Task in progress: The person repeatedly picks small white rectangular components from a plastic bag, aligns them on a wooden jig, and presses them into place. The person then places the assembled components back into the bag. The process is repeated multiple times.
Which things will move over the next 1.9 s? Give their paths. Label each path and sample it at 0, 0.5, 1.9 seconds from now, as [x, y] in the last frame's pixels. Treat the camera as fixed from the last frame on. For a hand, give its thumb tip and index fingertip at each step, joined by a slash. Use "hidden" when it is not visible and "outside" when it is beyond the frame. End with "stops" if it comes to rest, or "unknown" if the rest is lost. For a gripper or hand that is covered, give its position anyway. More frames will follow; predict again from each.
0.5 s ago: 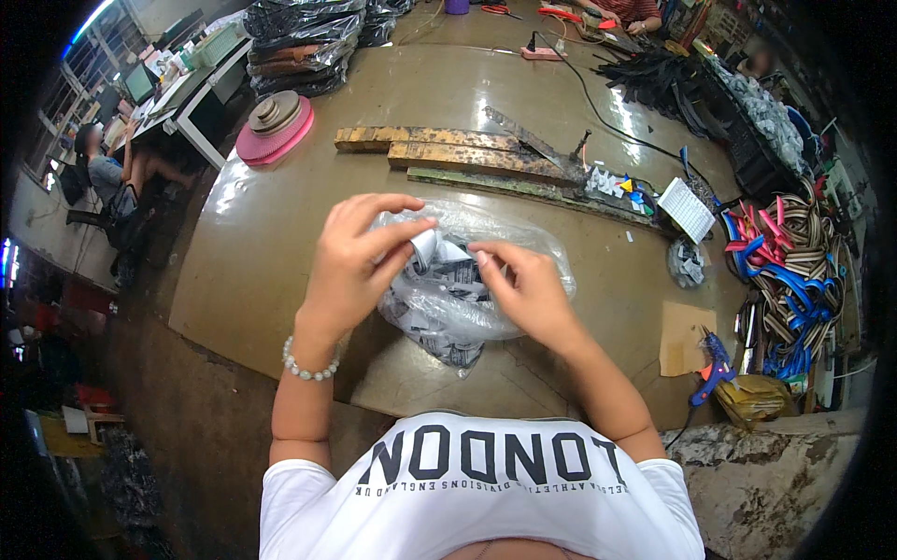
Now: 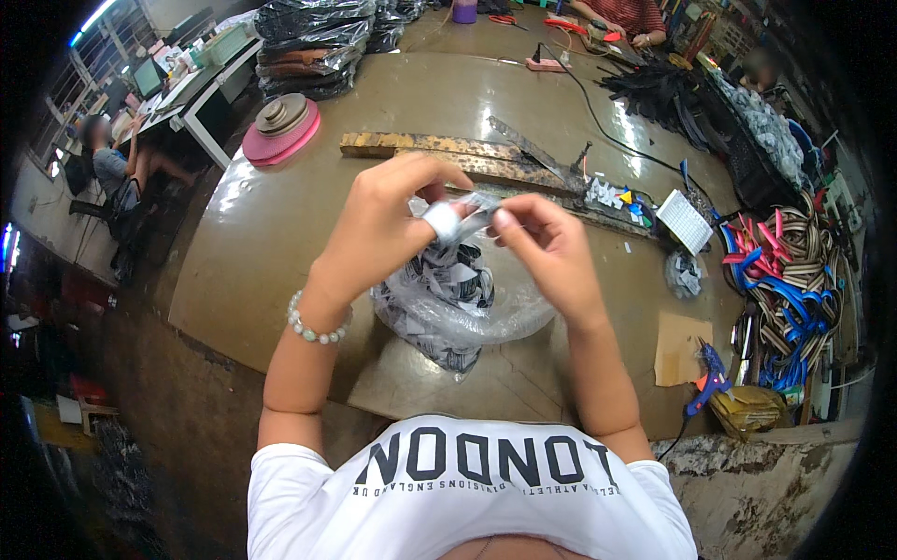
white printed label ribbon: [462, 217] [411, 209] [521, 246]
left hand: [458, 211]/[459, 187] [428, 141]/[438, 157] [466, 289]/[459, 254]
right hand: [496, 222]/[491, 216] [554, 197]/[538, 200] [589, 230]/[581, 221]

